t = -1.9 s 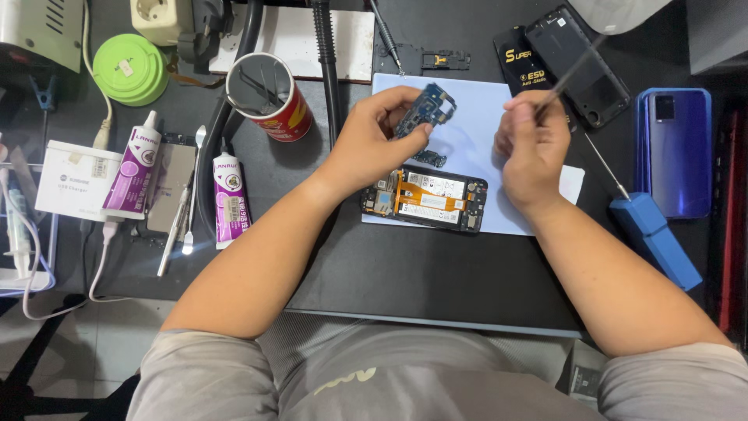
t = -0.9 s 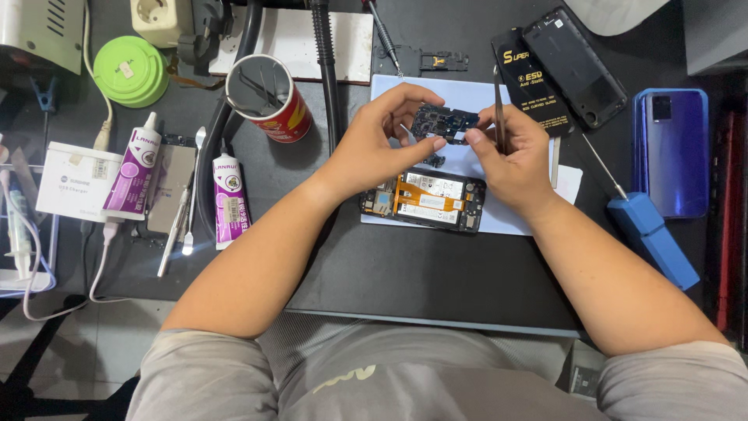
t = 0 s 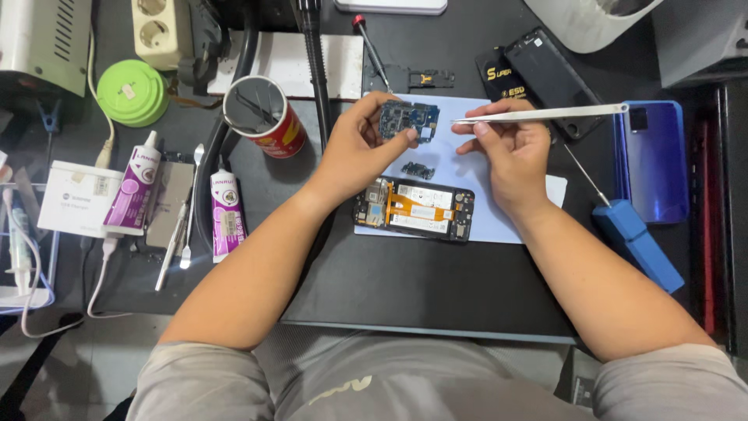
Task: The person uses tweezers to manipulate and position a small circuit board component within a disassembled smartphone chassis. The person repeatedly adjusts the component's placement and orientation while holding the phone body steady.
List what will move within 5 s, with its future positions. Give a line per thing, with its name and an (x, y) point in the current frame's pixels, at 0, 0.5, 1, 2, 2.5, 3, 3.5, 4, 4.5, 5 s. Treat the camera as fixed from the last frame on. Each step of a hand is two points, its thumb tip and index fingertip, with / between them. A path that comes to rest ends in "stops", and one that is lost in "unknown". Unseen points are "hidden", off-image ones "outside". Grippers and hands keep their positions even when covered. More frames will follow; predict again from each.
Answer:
large blue phone motherboard: (409, 122) (414, 124) (414, 126) (422, 129) (425, 127) (437, 128) (444, 139) (443, 140) (439, 136) (433, 133)
long metal tweezers: (540, 115) (536, 119) (541, 132) (545, 135) (531, 164) (519, 174) (519, 160) (515, 161) (512, 164) (521, 146)
left hand: (413, 133)/(410, 111) (418, 136)/(415, 117) (422, 139)/(424, 126) (429, 141)/(428, 131) (434, 140)/(434, 131) (437, 149)/(444, 121) (442, 151)/(443, 133) (438, 147)/(442, 135) (434, 134)/(437, 126) (432, 130)/(432, 122)
right hand: (483, 122)/(491, 107) (474, 128)/(484, 113) (470, 132)/(480, 124) (471, 131)/(482, 123) (464, 137)/(472, 136) (469, 140)/(480, 135) (465, 143)/(480, 138) (464, 146)/(479, 139) (462, 146)/(475, 137) (473, 134)/(470, 126)

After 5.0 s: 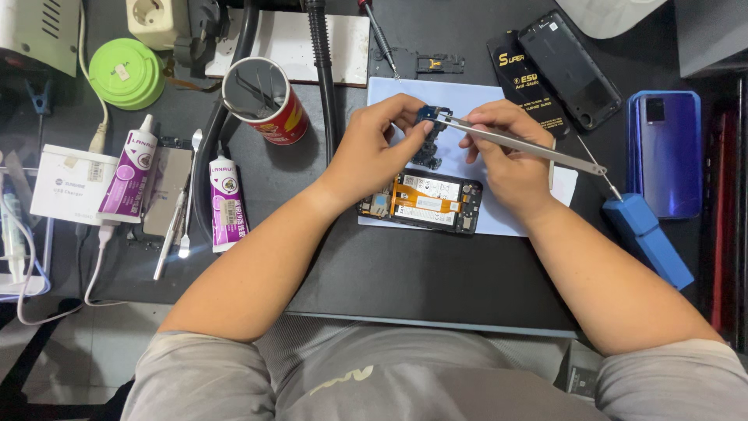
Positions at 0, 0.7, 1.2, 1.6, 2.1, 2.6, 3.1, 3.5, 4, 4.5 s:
large blue phone motherboard: (430, 130) (428, 119) (417, 129) (394, 127) (358, 138) stops
small blue circuit board: (427, 161) (427, 161) (427, 161) (427, 161) (427, 161) (405, 159) (384, 157) (373, 163) (335, 151) (306, 172)
long metal tweezers: (524, 146) (548, 137) (530, 144) (499, 149) (465, 143) (419, 151) (444, 178) (428, 189) (385, 176) (361, 205)
left hand: (430, 128)/(430, 119) (418, 124)/(408, 93) (409, 139)/(405, 111) (386, 140)/(385, 115) (377, 158)/(377, 138) (349, 142)/(343, 130) (383, 160)/(381, 139) (367, 175)/(377, 135) (338, 148)/(340, 137) (311, 173)/(305, 163)
right hand: (472, 132)/(470, 124) (501, 112)/(494, 94) (521, 115)/(505, 87) (479, 109)/(473, 91) (437, 111)/(454, 106) (385, 130)/(418, 119) (385, 176)/(430, 147) (385, 187)/(429, 163) (360, 167)/(392, 158) (347, 174)/(377, 172)

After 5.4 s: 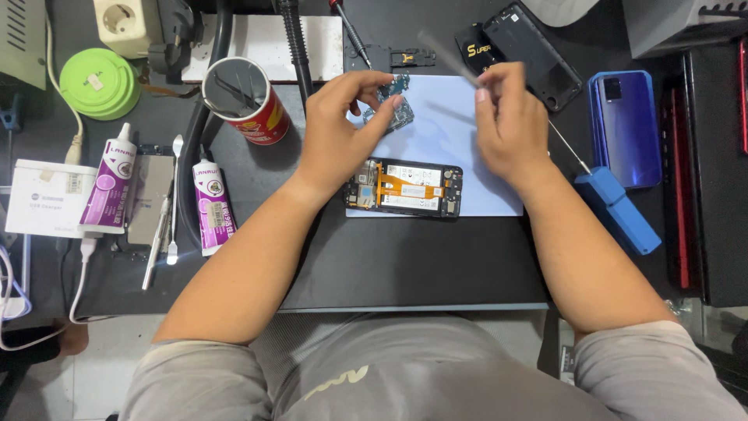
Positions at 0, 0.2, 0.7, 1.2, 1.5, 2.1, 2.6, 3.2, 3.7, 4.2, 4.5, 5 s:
small blue circuit board: (393, 87) (399, 92) (420, 110) (435, 124) (432, 121) (461, 95) (485, 66) (476, 81) (457, 88) (441, 107) (429, 117) (427, 118)
long metal tweezers: (462, 68) (451, 99) (452, 99) (466, 87) stops
open smartphone chassis with orange flex cable: (402, 188) (402, 188) (402, 188) (402, 188) (402, 188) (418, 190) (402, 139) (398, 142) (392, 158) (389, 169) stops
left hand: (397, 101)/(389, 81) (399, 106)/(394, 86) (413, 118)/(410, 98) (427, 127)/(421, 104) (431, 148)/(419, 103) (424, 213)/(441, 158) (430, 144)/(413, 111) (410, 106)/(416, 90) (398, 100)/(421, 121) (414, 126)/(413, 131) stops
right hand: (477, 96)/(487, 79) (456, 106)/(459, 96) (452, 114)/(453, 102) (438, 138)/(439, 114) (442, 135)/(439, 115) (461, 109)/(469, 89) (484, 83)/(488, 60) (469, 96)/(476, 81) (466, 103)/(467, 92) (456, 116)/(455, 106) (442, 129)/(440, 115) (441, 128)/(437, 112)

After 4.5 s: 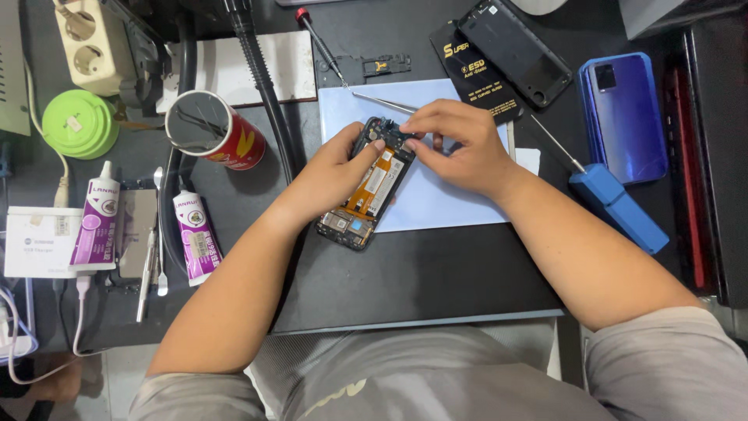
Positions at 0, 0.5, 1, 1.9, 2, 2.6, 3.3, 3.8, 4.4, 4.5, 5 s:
small blue circuit board: (394, 132) (392, 132) (391, 133) (387, 136) (386, 136) (385, 137) (384, 136) (385, 138) (392, 153) stops
open smartphone chassis with orange flex cable: (368, 184) (367, 184) (366, 184) (364, 185) (364, 185) (366, 187) (365, 186) (366, 186) (365, 199) stops
left hand: (383, 145)/(381, 145) (383, 144)/(381, 145) (383, 145)/(380, 146) (384, 150)/(381, 143) (384, 149)/(380, 140) (383, 149)/(383, 143) (383, 149)/(383, 139) (383, 150)/(384, 142) (381, 145)/(387, 157) (381, 145)/(387, 157) (382, 145)/(381, 164)
right hand: (410, 143)/(403, 129) (409, 142)/(401, 127) (409, 142)/(403, 126) (407, 152)/(401, 138) (407, 151)/(400, 139) (400, 154)/(401, 141) (399, 154)/(398, 142) (406, 149)/(400, 140) (403, 154)/(395, 141) (403, 154)/(396, 141) (400, 157)/(411, 147)

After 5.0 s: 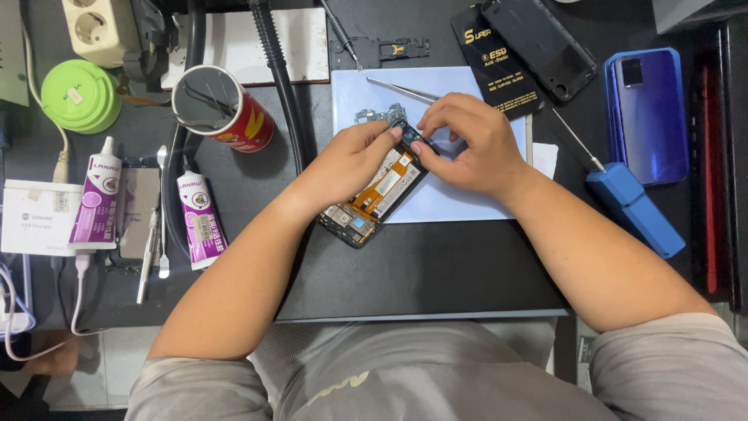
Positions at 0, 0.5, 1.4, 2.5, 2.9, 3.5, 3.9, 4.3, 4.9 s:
left hand: (398, 131)/(395, 151) (403, 130)/(399, 150) (406, 131)/(401, 149) (408, 134)/(403, 153) (403, 131)/(393, 151) (412, 143)/(396, 156) stops
right hand: (417, 144)/(429, 134) (419, 143)/(430, 131) (421, 141)/(428, 134) (422, 144)/(438, 122) (425, 139)/(448, 116) (424, 141)/(444, 119) stops

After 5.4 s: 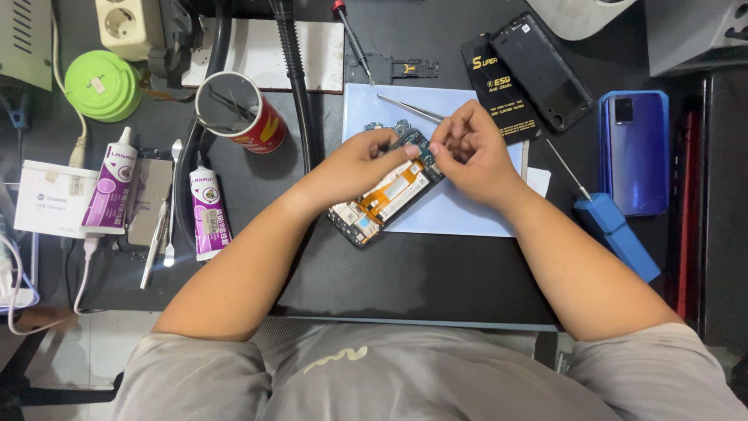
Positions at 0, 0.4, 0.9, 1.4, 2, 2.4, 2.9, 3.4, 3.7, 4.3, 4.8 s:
large blue phone motherboard: (388, 127) (388, 127) (388, 127) (388, 127) (388, 127) (388, 127) (388, 127) (409, 115) (422, 108) (445, 95) (448, 98)
small blue circuit board: (423, 150) (440, 135) (473, 118) (403, 181) (382, 208) (361, 206) (351, 195) (375, 197) (373, 197) (369, 206) (368, 210)
open smartphone chassis with orange flex cable: (387, 188) (400, 171) (417, 115) (390, 120) (399, 155) (378, 145) (353, 123) (367, 134) (372, 138) (381, 148) (382, 153)
left hand: (416, 152)/(396, 170) (408, 152)/(415, 150) (347, 97)/(394, 96) (397, 136)/(382, 79) (419, 177)/(408, 122) (398, 164)/(392, 104) (365, 131)/(364, 80) (370, 131)/(395, 96) (377, 136)/(400, 104) (372, 113)/(406, 107) (385, 129)/(409, 114)
right hand: (432, 148)/(456, 134) (446, 125)/(463, 104) (470, 103)/(489, 79) (422, 167)/(441, 128) (431, 149)/(435, 132) (448, 126)/(460, 115) (406, 173)/(404, 139) (411, 173)/(410, 139) (410, 171)/(415, 146) (443, 127)/(459, 107) (447, 128)/(464, 107)

